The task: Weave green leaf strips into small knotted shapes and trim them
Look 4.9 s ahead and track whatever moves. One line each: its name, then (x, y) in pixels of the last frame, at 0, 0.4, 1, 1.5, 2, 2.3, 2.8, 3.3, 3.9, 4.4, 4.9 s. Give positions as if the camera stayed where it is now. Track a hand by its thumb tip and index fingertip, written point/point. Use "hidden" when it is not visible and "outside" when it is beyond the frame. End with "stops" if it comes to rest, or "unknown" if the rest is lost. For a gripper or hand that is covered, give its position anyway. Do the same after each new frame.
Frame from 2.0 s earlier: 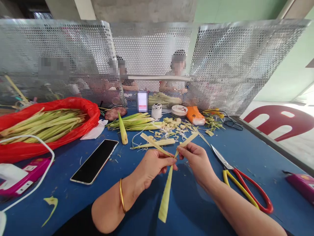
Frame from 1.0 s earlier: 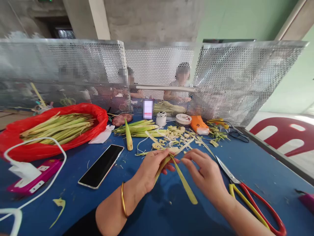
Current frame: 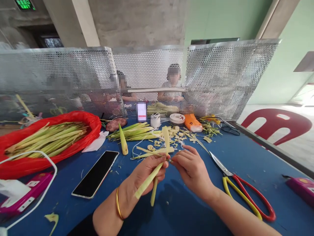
woven green leaf strips: (166, 157) (167, 161) (176, 180) (167, 167) (165, 162) (164, 161) (165, 162) (165, 166) (171, 165) (159, 156) (170, 163)
left hand: (169, 156)/(170, 158) (172, 157)/(173, 161) (187, 183)/(185, 195) (172, 161)/(173, 165) (167, 157)/(171, 156) (171, 159)/(171, 158) (172, 158)/(173, 160) (175, 161)/(176, 161) (174, 160)/(174, 160) (163, 154)/(162, 151) (175, 168)/(178, 169)
right hand: (173, 160)/(172, 168) (173, 157)/(169, 156) (173, 163)/(173, 163) (170, 171)/(167, 174) (171, 168)/(164, 165) (170, 174)/(160, 172) (167, 174)/(163, 175) (167, 175)/(165, 180) (173, 158)/(176, 162) (172, 166)/(161, 163) (173, 160)/(176, 166)

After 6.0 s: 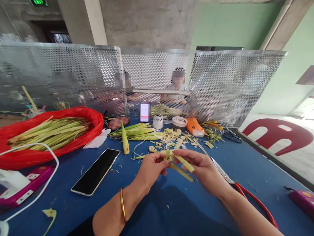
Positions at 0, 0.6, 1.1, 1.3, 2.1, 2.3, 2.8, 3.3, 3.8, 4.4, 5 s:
woven green leaf strips: (171, 159) (173, 163) (175, 166) (177, 172) (186, 187) (187, 187) (184, 182) (175, 171) (177, 171) (167, 159) (166, 155)
left hand: (174, 160)/(174, 159) (176, 164)/(169, 162) (175, 169)/(174, 169) (176, 172)/(178, 173) (183, 190)/(183, 199) (184, 192)/(184, 201) (194, 190)/(189, 199) (184, 170)/(185, 176) (188, 178)/(186, 181) (178, 162)/(176, 159) (173, 155)/(175, 161)
right hand: (181, 165)/(175, 155) (179, 162)/(182, 171) (179, 160)/(177, 157) (177, 161)/(176, 166) (177, 164)/(182, 172) (180, 156)/(183, 163) (180, 155)/(183, 161) (192, 146)/(192, 151) (179, 155)/(179, 162) (165, 171)/(165, 178) (173, 187)/(180, 191)

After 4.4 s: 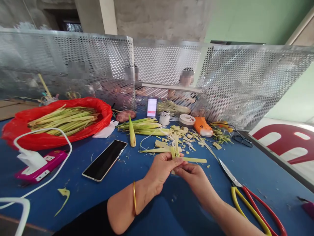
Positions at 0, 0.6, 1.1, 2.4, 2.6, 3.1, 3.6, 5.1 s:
woven green leaf strips: (175, 155) (175, 151) (174, 153) (185, 175) (185, 172) (178, 154) (179, 155) (175, 157)
left hand: (187, 158)/(184, 155) (182, 151)/(183, 157) (182, 156)/(181, 157) (194, 171)/(190, 179) (192, 167)/(190, 175) (186, 156)/(185, 154) (185, 156)/(183, 155) (178, 157)/(174, 153)
right hand: (173, 166)/(172, 173) (180, 182)/(188, 187) (187, 160)/(186, 157) (187, 153)/(187, 160) (188, 150)/(187, 157) (178, 161)/(174, 166) (177, 166)/(177, 176) (180, 167)/(182, 180)

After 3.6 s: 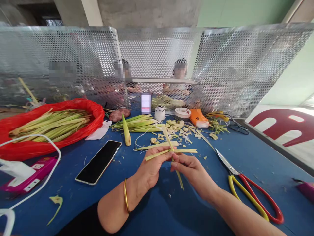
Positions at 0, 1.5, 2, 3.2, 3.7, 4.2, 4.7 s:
woven green leaf strips: (173, 151) (170, 153) (178, 166) (175, 156) (177, 165) (180, 169) (173, 154)
left hand: (178, 152)/(177, 150) (173, 152)/(169, 148) (182, 160)/(184, 165) (175, 148)/(179, 155) (184, 159)/(184, 168) (187, 166)/(187, 172) (178, 150)/(181, 155)
right hand: (171, 162)/(172, 172) (175, 163)/(177, 175) (178, 154)/(179, 159) (195, 138)/(194, 144) (178, 150)/(180, 157) (180, 149)/(182, 155) (182, 146)/(180, 149)

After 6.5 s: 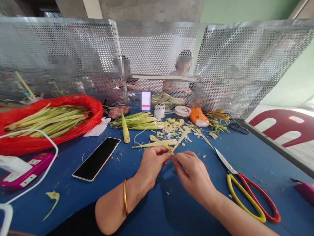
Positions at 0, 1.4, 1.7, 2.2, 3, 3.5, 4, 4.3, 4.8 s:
woven green leaf strips: (172, 153) (175, 158) (174, 155) (169, 152) (167, 147) (166, 149) (162, 145) (160, 142) (173, 155)
left hand: (180, 153)/(176, 152) (180, 159)/(180, 160) (177, 155)/(178, 156) (171, 149)/(173, 148) (169, 143)/(173, 145) (169, 149)/(169, 147) (165, 144)/(165, 143) (162, 136)/(165, 140) (176, 153)/(176, 152)
right hand: (175, 159)/(177, 171) (177, 149)/(180, 157) (180, 145)/(177, 148) (174, 153)/(175, 163) (179, 145)/(176, 156) (169, 158)/(175, 172) (171, 158)/(176, 168) (182, 143)/(178, 154) (179, 147)/(177, 146)

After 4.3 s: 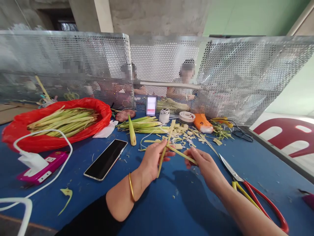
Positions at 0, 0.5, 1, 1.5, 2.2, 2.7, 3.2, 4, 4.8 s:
woven green leaf strips: (167, 146) (179, 159) (173, 149) (181, 151) (184, 165) (198, 173) (188, 175) (177, 159) (177, 156)
left hand: (169, 140)/(171, 144) (182, 157)/(183, 156) (172, 141)/(177, 146) (179, 145)/(179, 150) (188, 164)/(188, 162) (181, 151)/(185, 159) (198, 172)/(193, 180) (182, 154)/(182, 158) (184, 156)/(182, 155)
right hand: (188, 147)/(184, 158) (186, 151)/(183, 150) (182, 154)/(181, 159) (195, 147)/(190, 150) (188, 148)/(187, 153) (195, 148)/(196, 159) (184, 157)/(185, 162) (184, 164)/(179, 166) (175, 172)/(170, 175)

